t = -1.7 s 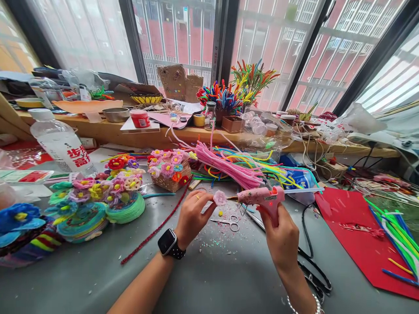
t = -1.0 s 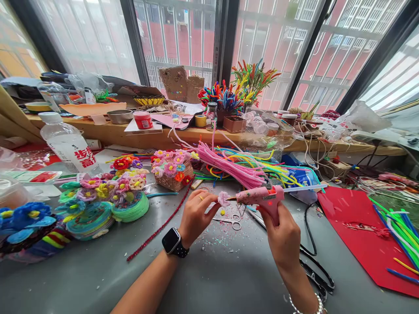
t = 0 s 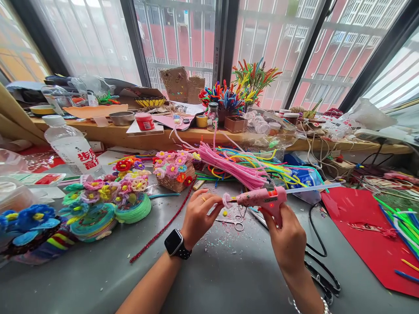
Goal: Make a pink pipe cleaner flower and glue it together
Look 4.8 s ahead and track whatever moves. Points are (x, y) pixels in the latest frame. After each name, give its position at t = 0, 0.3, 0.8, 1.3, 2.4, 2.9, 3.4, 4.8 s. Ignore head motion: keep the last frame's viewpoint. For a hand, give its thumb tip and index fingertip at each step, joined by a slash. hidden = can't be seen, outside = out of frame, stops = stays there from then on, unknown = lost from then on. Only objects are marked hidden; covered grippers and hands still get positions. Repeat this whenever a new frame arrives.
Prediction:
right hand: (263, 212)/(271, 202) (264, 211)/(273, 203) (264, 210)/(273, 202) (265, 210)/(275, 205) (269, 209)/(276, 205) (264, 209)/(272, 211) (264, 209)/(270, 205) (265, 211)/(276, 207)

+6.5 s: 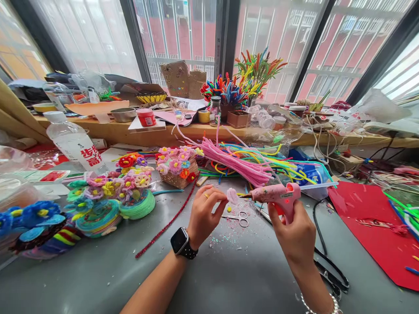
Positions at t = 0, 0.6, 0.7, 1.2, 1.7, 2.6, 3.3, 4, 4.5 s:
pink pipe cleaner flower: (232, 195) (231, 194) (231, 194) (232, 196) (227, 190) (213, 188) (213, 194) (223, 189) (224, 189)
pink hot glue gun: (280, 195) (279, 193) (280, 193) (280, 196) (274, 193) (272, 196) (277, 203) (275, 211) (273, 217)
left hand: (224, 198)/(226, 201) (224, 199)/(225, 202) (224, 199)/(225, 202) (224, 200)/(228, 201) (221, 194)/(223, 194) (206, 181)/(214, 178) (210, 184)/(210, 187) (215, 190)/(214, 183) (216, 191)/(215, 184)
right hand: (269, 203)/(282, 211) (276, 205)/(284, 198) (278, 205)/(285, 198) (270, 205)/(281, 204) (268, 205)/(272, 204) (276, 209)/(263, 206) (293, 211)/(266, 202) (263, 218)/(259, 227) (255, 225)/(256, 233)

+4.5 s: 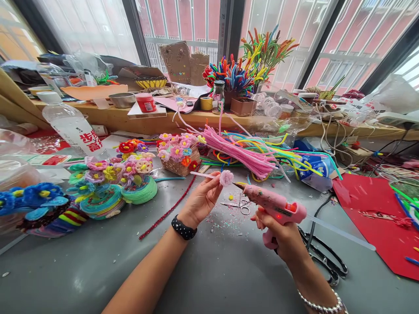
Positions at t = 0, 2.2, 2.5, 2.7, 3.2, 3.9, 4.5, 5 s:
pink pipe cleaner flower: (227, 178) (230, 182) (231, 182) (229, 180) (202, 220) (186, 182) (191, 178) (191, 178)
pink hot glue gun: (276, 206) (275, 208) (274, 208) (272, 209) (276, 196) (289, 185) (299, 189) (302, 193)
left hand: (218, 180)/(218, 173) (221, 181)/(221, 176) (223, 181)/(222, 177) (221, 180)/(219, 177) (201, 206)/(205, 200) (189, 167)/(187, 170) stops
right hand: (257, 213)/(258, 221) (256, 218)/(259, 223) (257, 216)/(256, 218) (257, 214)/(252, 210) (262, 200)/(263, 202) (285, 192)/(284, 188) (311, 210)/(303, 189) (318, 209)/(307, 199)

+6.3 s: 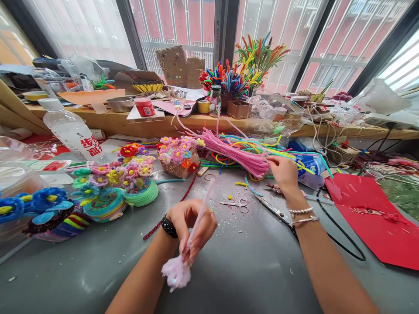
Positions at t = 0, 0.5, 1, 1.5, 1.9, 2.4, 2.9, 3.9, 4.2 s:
pink pipe cleaner flower: (176, 272) (201, 193) (213, 177) (225, 182) (228, 186) stops
tiny yellow flower center ball: (230, 197) (230, 197) (232, 191) (235, 183) (231, 185) (230, 186) (230, 186) hidden hidden
left hand: (184, 249)/(192, 245) (203, 182)/(199, 179) (208, 176)/(208, 170) (218, 183)/(220, 179) (222, 186)/(224, 181) (223, 186)/(225, 182) (222, 185)/(224, 182) (222, 184)/(220, 182) (222, 185)/(220, 183)
right hand: (267, 162)/(264, 160) (233, 193)/(232, 192) (230, 198)/(231, 198) (241, 183)/(242, 184) (236, 186)/(236, 186) (235, 187)/(234, 186) (237, 185)/(238, 183) (236, 189)/(233, 183) (236, 188)/(233, 187)

